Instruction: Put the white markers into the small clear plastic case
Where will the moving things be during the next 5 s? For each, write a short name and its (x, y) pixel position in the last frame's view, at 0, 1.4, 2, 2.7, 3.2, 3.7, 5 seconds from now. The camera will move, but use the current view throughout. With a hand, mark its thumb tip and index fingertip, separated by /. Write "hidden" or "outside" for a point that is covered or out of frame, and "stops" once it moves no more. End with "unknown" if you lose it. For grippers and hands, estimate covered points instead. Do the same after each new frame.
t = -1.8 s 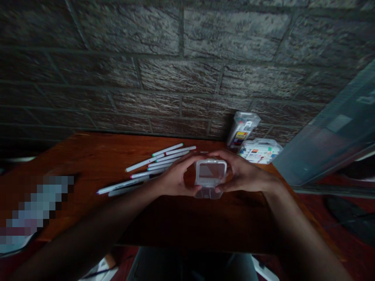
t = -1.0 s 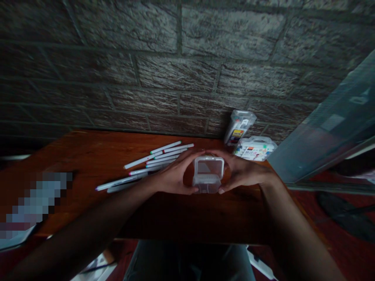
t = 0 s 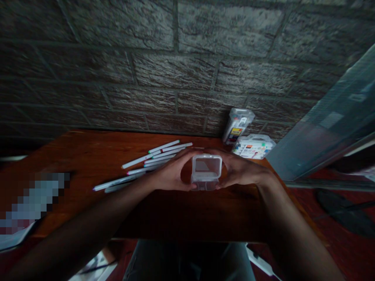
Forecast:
left hand: (197, 188)/(205, 153) (197, 190)/(205, 152) (197, 190)/(205, 152) (195, 191)/(204, 152) (194, 193)/(203, 151) (192, 188)/(201, 148) (154, 146)/(159, 145)
right hand: (215, 192)/(200, 154) (214, 192)/(198, 153) (214, 192)/(198, 151) (216, 193)/(199, 152) (217, 193)/(200, 151) (220, 164)/(208, 144) (215, 142)/(214, 149)

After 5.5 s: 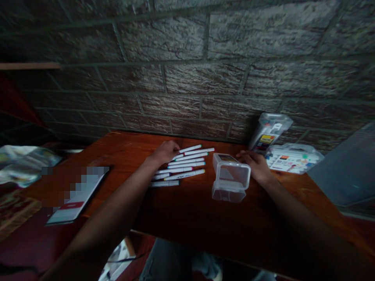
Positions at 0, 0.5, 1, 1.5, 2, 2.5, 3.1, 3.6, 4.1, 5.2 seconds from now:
white marker with green ends: (187, 150) (190, 138) (223, 142) (228, 149) (225, 149) (228, 151) stops
left hand: (180, 153)/(181, 156) (179, 143)/(182, 143) (206, 151)/(207, 144) (209, 153)/(212, 147) (205, 149)/(209, 145) (208, 153)/(210, 148) (212, 155)/(210, 150) (210, 153)/(209, 154) (211, 151)/(209, 155) (212, 159)/(212, 151)

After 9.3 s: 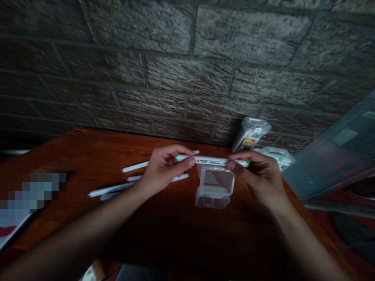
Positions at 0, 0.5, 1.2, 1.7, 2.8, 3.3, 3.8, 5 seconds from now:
left hand: (197, 161)/(195, 158) (195, 157)/(194, 158) (198, 161)/(195, 159) (199, 163)/(197, 158) (197, 160)/(194, 159) (198, 161)/(196, 158) (198, 162)/(197, 156) (190, 152)/(194, 148)
right hand: (225, 164)/(228, 157) (227, 162)/(229, 157) (229, 160)/(231, 159) (230, 160)/(233, 157) (227, 165)/(230, 158) (226, 165)/(230, 159) (227, 164)/(232, 155) (237, 156)/(238, 151)

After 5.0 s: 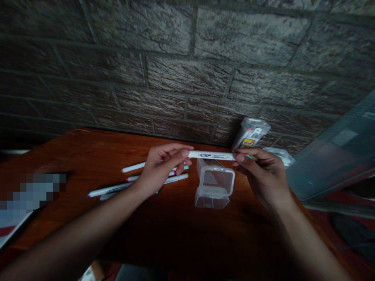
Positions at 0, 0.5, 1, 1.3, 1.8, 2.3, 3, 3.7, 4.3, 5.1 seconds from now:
left hand: (190, 152)/(193, 148) (185, 147)/(192, 143) (182, 147)/(191, 143) (180, 148)/(190, 144) (189, 153)/(193, 146) (196, 159)/(195, 155) (196, 161)/(195, 157) (196, 160)/(196, 157) (187, 154)/(190, 150) (182, 150)/(190, 148)
right hand: (237, 156)/(238, 151) (242, 151)/(235, 146) (246, 153)/(236, 146) (247, 153)/(235, 146) (241, 154)/(236, 148) (230, 162)/(236, 157) (229, 163)/(233, 156) (229, 163)/(232, 156) (238, 156)/(234, 152) (246, 154)/(235, 151)

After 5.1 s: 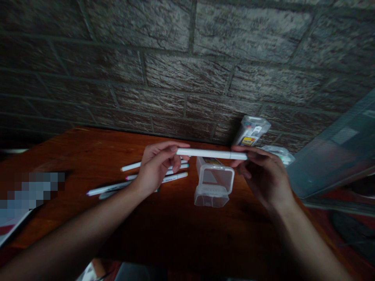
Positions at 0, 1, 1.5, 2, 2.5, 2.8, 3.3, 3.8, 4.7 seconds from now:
left hand: (181, 148)/(189, 146) (180, 148)/(190, 143) (190, 153)/(193, 148) (197, 161)/(195, 156) (194, 158)/(194, 153) (196, 160)/(194, 155) stops
right hand: (246, 153)/(234, 149) (246, 150)/(235, 146) (234, 156)/(233, 148) (225, 163)/(232, 155) (229, 160)/(230, 153) (226, 163)/(229, 155) (227, 163)/(230, 156) (224, 164)/(229, 157) (224, 164)/(228, 158)

